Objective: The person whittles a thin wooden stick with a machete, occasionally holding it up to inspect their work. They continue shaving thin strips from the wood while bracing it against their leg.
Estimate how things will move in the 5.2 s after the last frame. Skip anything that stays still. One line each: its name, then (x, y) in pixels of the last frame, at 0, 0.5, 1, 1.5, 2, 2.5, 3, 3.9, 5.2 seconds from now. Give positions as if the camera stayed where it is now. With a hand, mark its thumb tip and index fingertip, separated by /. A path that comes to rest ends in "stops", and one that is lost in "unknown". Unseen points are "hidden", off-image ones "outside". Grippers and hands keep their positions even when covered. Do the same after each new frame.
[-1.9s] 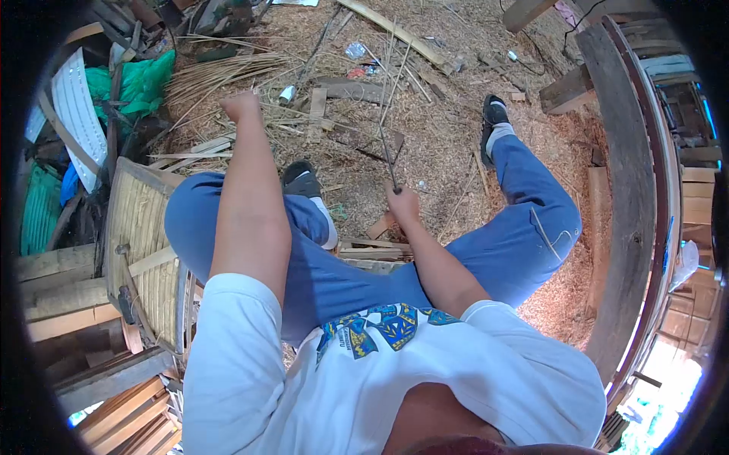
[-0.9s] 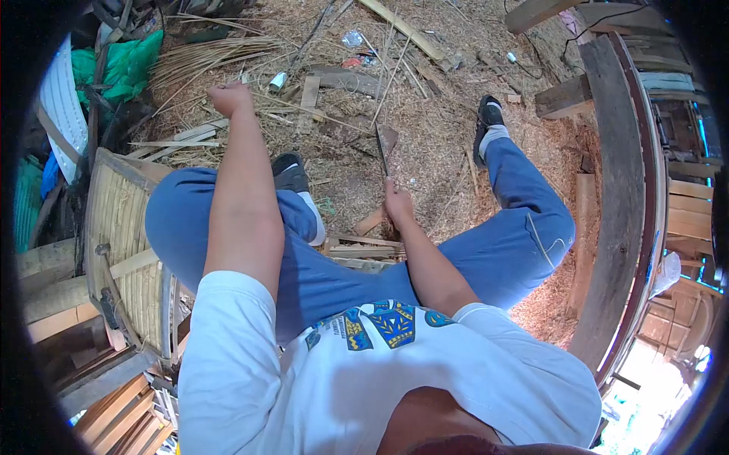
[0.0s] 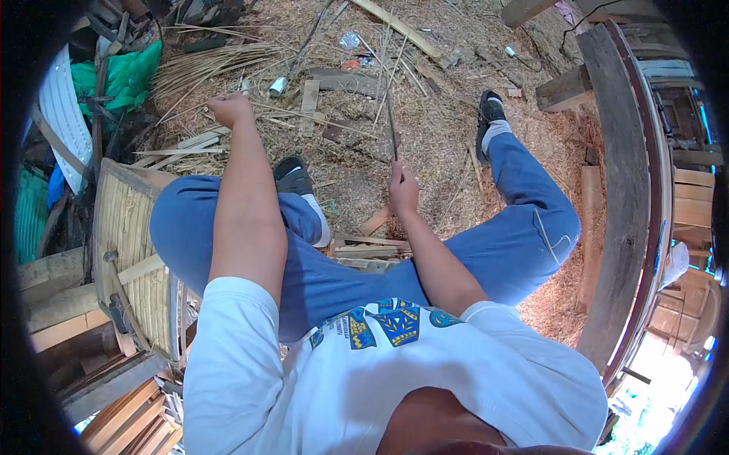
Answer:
machete with black handle: (394, 141) (386, 159) (435, 103) hidden hidden outside outside hidden outside
thin wooden stick: (312, 117) (309, 120) (288, 6) outside outside outside outside outside outside
left hand: (235, 94)/(223, 100) (235, 87)/(230, 92) (172, 18)/(182, 11) outside (126, 60)/(140, 44) outside outside outside outside
right hand: (391, 164)/(391, 175) (390, 179)/(395, 203) (434, 118)/(418, 141) unknown

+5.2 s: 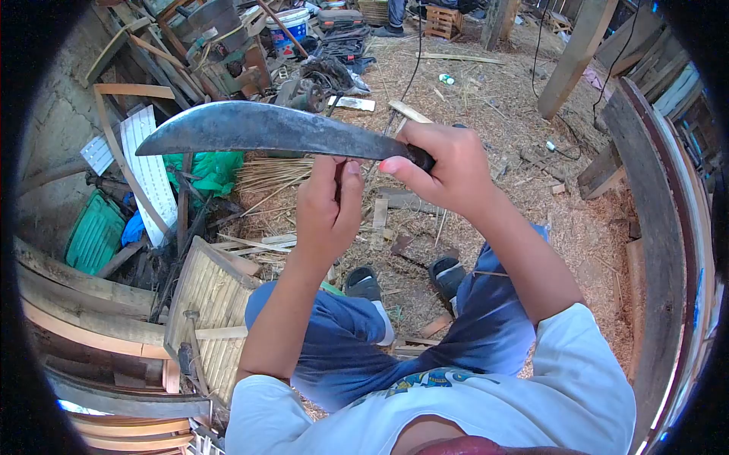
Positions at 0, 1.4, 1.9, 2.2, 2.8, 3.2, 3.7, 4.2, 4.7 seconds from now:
machete with black handle: (298, 132) (297, 150) (297, 151) (299, 148) (299, 145) (301, 148) (309, 151) (398, 90) (313, 76)
thin wooden stick: (347, 159) hidden hidden hidden hidden hidden (382, 176) (288, 148) (324, 149)
left hand: (353, 166)/(355, 158) (350, 165)/(353, 168) (351, 167)/(352, 173) (352, 167)/(355, 172) (349, 166)/(354, 171) (354, 167)/(359, 173) (367, 173)/(368, 174) (285, 169)/(308, 186) (313, 158)/(328, 161)
right hand: (377, 172)/(411, 155) (373, 184)/(401, 161) (375, 183)/(403, 162) (376, 181)/(403, 160) (379, 181)/(408, 165) (378, 178)/(408, 165) (395, 180)/(408, 164) (417, 117)/(430, 133) (368, 133)/(379, 148)

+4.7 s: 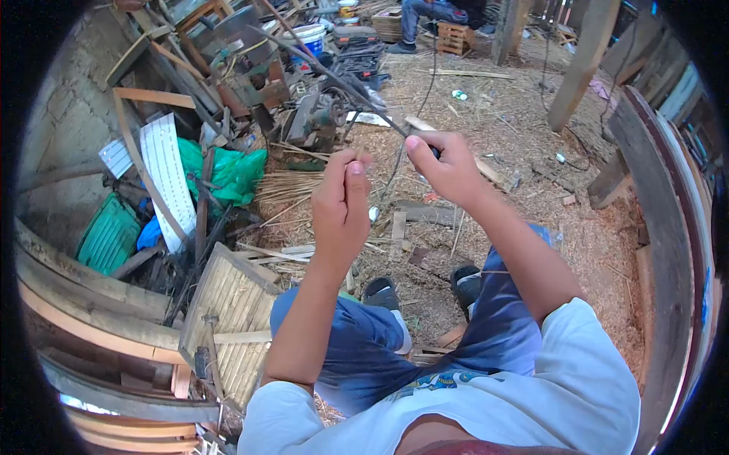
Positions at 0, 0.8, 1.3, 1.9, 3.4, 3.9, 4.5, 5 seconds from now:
machete with black handle: (351, 91) (307, 143) (305, 143) (339, 95) (532, 129) (537, 111) (558, 129) (552, 115)
thin wooden stick: (364, 157) hidden hidden (303, 149) (503, 197) (489, 201) (505, 163) (503, 136)
left hand: (355, 164)/(368, 168) (354, 162)/(364, 167) (355, 160)/(360, 170) (306, 158)/(314, 154) (509, 191)/(507, 188) (490, 179)/(496, 184) (470, 185)/(476, 196) (470, 170)/(474, 176)
right hand: (402, 144)/(409, 159) (372, 167)/(393, 167) (369, 164)/(389, 166) (374, 139)/(396, 178) (525, 171)/(528, 177) (523, 151)/(528, 160) (544, 134)/(541, 143) (536, 135)/(532, 146)

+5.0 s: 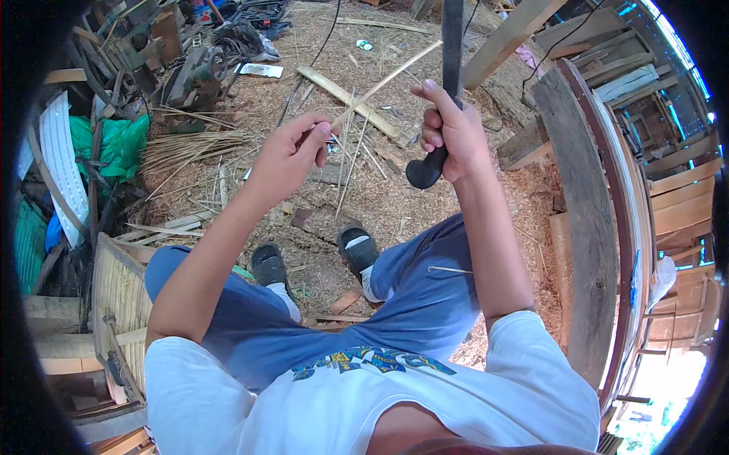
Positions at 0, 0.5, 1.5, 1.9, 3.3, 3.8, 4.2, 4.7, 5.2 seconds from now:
machete with black handle: (452, 63) (454, 61) (565, 100) (445, 187) (327, 279) (334, 266) (327, 276) (333, 268) (329, 268)
thin wooden stick: (379, 85) (401, 112) (444, 110) (429, 183) (375, 227) (362, 244) (384, 227) (382, 232) (383, 236)
left hand: (328, 130)/(337, 136) (343, 151)/(348, 159) (343, 159)/(342, 176) (358, 257)/(362, 272) (327, 297)/(327, 302) (299, 336)/(300, 341) (333, 306)/(335, 314) (325, 324)/(329, 324) (330, 312)/(335, 319)
right hand: (425, 86)/(419, 99) (416, 90)/(422, 108) (549, 107)/(520, 99) (465, 243)/(456, 255) (359, 305)/(397, 296) (368, 298)/(403, 292) (367, 308)/(403, 297) (371, 302)/(404, 291) (367, 302)/(399, 292)

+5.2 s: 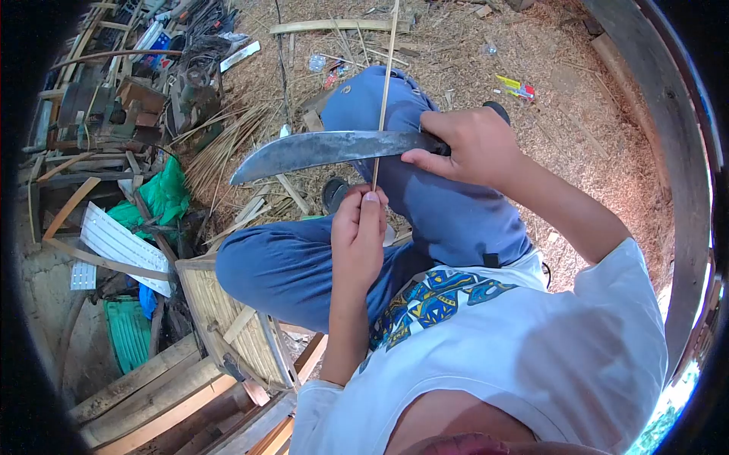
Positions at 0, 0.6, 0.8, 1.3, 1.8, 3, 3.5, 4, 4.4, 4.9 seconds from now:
machete with black handle: (350, 144) (360, 140) (360, 139) (366, 147) (367, 130) (354, 144) (325, 112) (306, 158) (311, 151) (310, 165)
thin wooden stick: (386, 85) (398, 66) (401, 66) (396, 85) (395, 115) (381, 81) (354, 128) (333, 87) (334, 90) (335, 138)
left hand: (374, 191)/(385, 199) (389, 157)/(402, 164) (389, 158)/(402, 164) (389, 184)/(400, 189) (380, 262)/(388, 268) (375, 177)/(390, 193) (346, 253)/(360, 264) (335, 167)/(348, 166) (337, 177)/(350, 184) (337, 258)/(345, 260)
right hand: (407, 162)/(443, 140) (420, 154)/(454, 132) (421, 153)/(454, 131) (421, 161)/(458, 137) (423, 152)/(457, 132) (403, 159)/(444, 135) (373, 124)/(410, 114) (353, 157)/(385, 131) (349, 148)/(382, 121) (347, 163)/(379, 134)

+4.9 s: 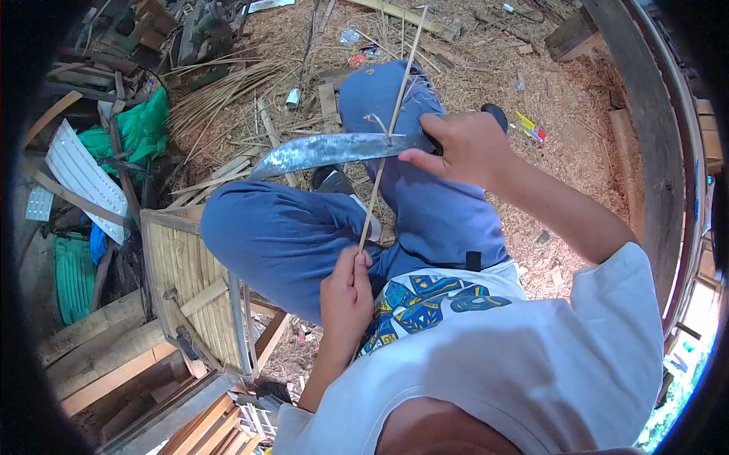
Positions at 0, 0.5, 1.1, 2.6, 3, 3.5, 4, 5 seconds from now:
machete with black handle: (359, 147) (373, 128) (364, 137) (361, 101) (353, 139) (368, 139) (375, 121) (379, 128)
thin wooden stick: (392, 127) (410, 113) (402, 111) (368, 195) (392, 131) (407, 108) (391, 166) (409, 101)
left hand: (360, 255)/(365, 258) (383, 227)/(393, 238) (395, 169)/(406, 193) (344, 312)/(349, 329) (377, 202)/(390, 223) (394, 166)/(402, 187) (365, 266)/(370, 286) (393, 167)/(403, 180)
right hand: (405, 160)/(441, 141) (422, 151)/(456, 142) (414, 157)/(449, 143) (414, 130)/(445, 130) (407, 161)/(443, 149) (414, 159)/(448, 145) (422, 147)/(456, 141) (424, 151)/(458, 142)

